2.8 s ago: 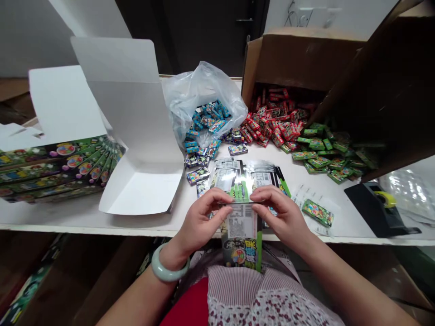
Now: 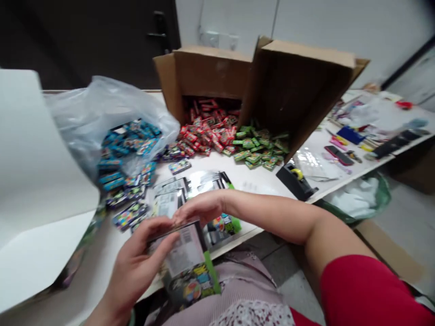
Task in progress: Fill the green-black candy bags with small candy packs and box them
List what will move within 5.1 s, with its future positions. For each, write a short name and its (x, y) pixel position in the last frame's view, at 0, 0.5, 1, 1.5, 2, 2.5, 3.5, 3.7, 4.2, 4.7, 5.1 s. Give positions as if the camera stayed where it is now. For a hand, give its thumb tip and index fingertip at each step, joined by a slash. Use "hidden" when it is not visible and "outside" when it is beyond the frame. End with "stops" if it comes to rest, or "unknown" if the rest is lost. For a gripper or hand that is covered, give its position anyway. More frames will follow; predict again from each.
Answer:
green-black candy bag: (187, 264) (184, 248) (182, 235) (179, 223) (186, 225) (193, 216) (185, 232) (184, 235) (180, 234) (186, 238) (190, 229)
small green candy pack: hidden (253, 162) (241, 178) (211, 209) (191, 237) (228, 191) (217, 221) (218, 223) (225, 213) (218, 225) hidden
right hand: (181, 227)/(182, 234) (253, 167)/(252, 158) (247, 166)/(243, 164) (213, 194)/(215, 192) (212, 244)/(202, 216) (231, 203)/(228, 177) (225, 232)/(205, 211) (227, 234)/(205, 212) (233, 228)/(209, 204) (228, 233)/(203, 217) (208, 231)/(197, 198)

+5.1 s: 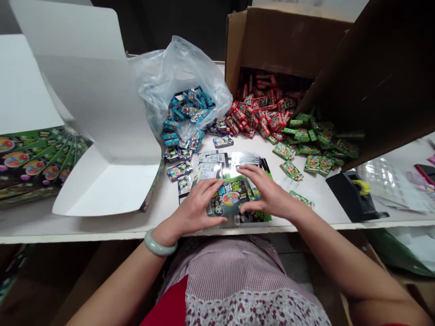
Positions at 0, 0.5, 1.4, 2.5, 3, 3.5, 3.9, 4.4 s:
green-black candy bag: (226, 198) (210, 186) (207, 185) (216, 196) (201, 191) (198, 186) (208, 189) (212, 198)
small red candy pack: hidden hidden (253, 156) (238, 186) hidden hidden hidden hidden
small purple candy pack: (223, 141) (223, 141) (223, 141) (223, 141) (218, 143) (232, 140) (239, 177) (238, 191)
left hand: (223, 218)/(224, 181) (206, 198)/(208, 173) (206, 199)/(204, 174) (213, 213)/(213, 181) (202, 207)/(199, 176) (197, 200)/(193, 173) (209, 204)/(206, 177) (211, 213)/(209, 184)
right hand: (243, 206)/(240, 173) (248, 142)/(247, 136) (256, 161)/(261, 161) (235, 207)/(227, 171) (220, 142)/(217, 142) (232, 136)/(232, 125) (242, 175)/(242, 160) (239, 184)/(237, 175)

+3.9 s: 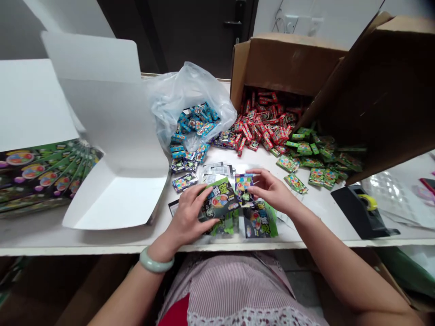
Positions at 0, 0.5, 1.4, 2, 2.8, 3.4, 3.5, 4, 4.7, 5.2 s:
green-black candy bag: (215, 202) (218, 211) (209, 208) (196, 206) (219, 205) (226, 249) (223, 251) (218, 254) (206, 258) (205, 259)
small purple candy pack: (245, 189) (243, 204) hidden hidden hidden hidden hidden hidden hidden hidden
small blue candy pack: hidden hidden (194, 152) (213, 153) (235, 191) hidden hidden hidden hidden hidden
left hand: (215, 216)/(214, 189) (217, 226)/(216, 196) (210, 227)/(205, 194) (197, 221)/(191, 191) (221, 223)/(215, 192) (219, 233)/(213, 205) (215, 236)/(210, 206) (206, 228)/(203, 213) (200, 216)/(197, 216) (197, 229)/(197, 224)
right hand: (248, 188)/(248, 172) (245, 197)/(243, 188) (223, 184)/(219, 178) (218, 149)/(220, 146) (239, 196)/(237, 182) (238, 220)/(229, 211) (236, 222)/(227, 213) (235, 215)/(235, 215) (211, 219)/(218, 217) (221, 226)/(217, 226)

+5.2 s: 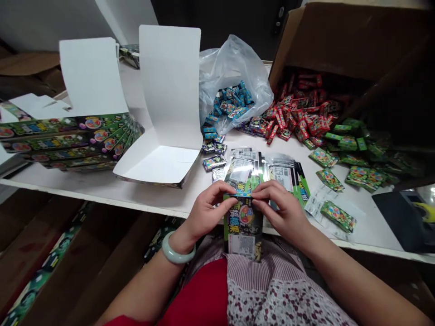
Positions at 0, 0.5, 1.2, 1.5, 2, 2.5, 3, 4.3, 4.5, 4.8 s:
green-black candy bag: (243, 227) (258, 224) (274, 220) (271, 226) (250, 223) (123, 123) (172, 158) (175, 154) stops
green-black candy bag: hidden (243, 174) (243, 174) (243, 174) (243, 174) (243, 174) (243, 174) (238, 188) (246, 179) (248, 172)
right hand: (259, 202)/(255, 201) (313, 187)/(307, 176) (349, 192)/(346, 196) (265, 189)/(269, 193) (248, 188)/(254, 188) (201, 184)/(191, 174) (188, 197)/(191, 197) (255, 160)/(254, 161) (263, 160)/(261, 162) (264, 166)/(256, 166)

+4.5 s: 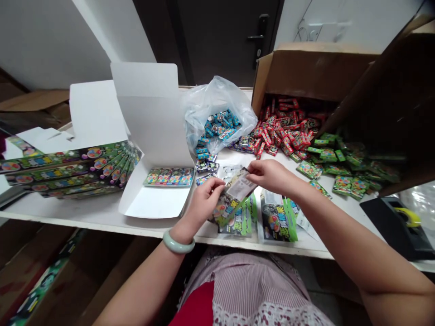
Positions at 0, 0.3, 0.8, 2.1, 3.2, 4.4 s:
green-black candy bag: (233, 197) (234, 191) (232, 195) (253, 239) (249, 248) (258, 236)
left hand: (223, 186)/(226, 187) (226, 193)/(231, 181) (222, 190)/(223, 185) (240, 216)/(240, 198) (245, 211)/(242, 214) (242, 204)/(242, 204)
right hand: (248, 178)/(247, 179) (246, 184)/(240, 185) (241, 193)/(238, 179) (268, 218)/(270, 199) (261, 215)/(263, 217) (324, 194)/(321, 193)

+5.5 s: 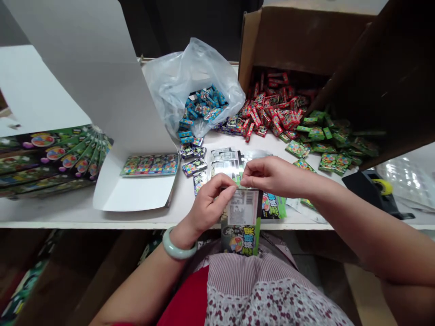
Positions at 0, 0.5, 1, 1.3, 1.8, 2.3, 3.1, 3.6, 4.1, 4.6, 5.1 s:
green-black candy bag: (241, 222) (241, 218) (217, 176) (223, 185) (230, 184) (229, 187) (227, 188) (228, 185) (222, 177) (220, 180) (226, 185)
small green candy pack: (304, 167) (304, 167) (303, 165) (303, 160) (279, 164) (260, 192) (262, 176) hidden hidden hidden hidden
small red candy pack: hidden hidden hidden hidden hidden hidden hidden (252, 125) (252, 125) (266, 147) (267, 169)
left hand: (233, 188)/(235, 193) (240, 192)/(238, 181) (197, 168)/(189, 162) (213, 188)/(201, 166) (228, 196)/(229, 164) (226, 203)/(226, 168) (226, 203)/(223, 168) (226, 198)/(224, 166) (219, 191)/(215, 160) (220, 193)/(217, 162) (224, 198)/(223, 167)
right hand: (240, 183)/(248, 189) (233, 186)/(238, 188) (307, 170)/(313, 169) (308, 162)/(310, 162) (283, 174)/(288, 146) (267, 191)/(254, 174) (268, 182)/(266, 161) (251, 181)/(245, 183) (245, 130)/(250, 124) (269, 157)/(267, 150) (265, 181)/(267, 160)

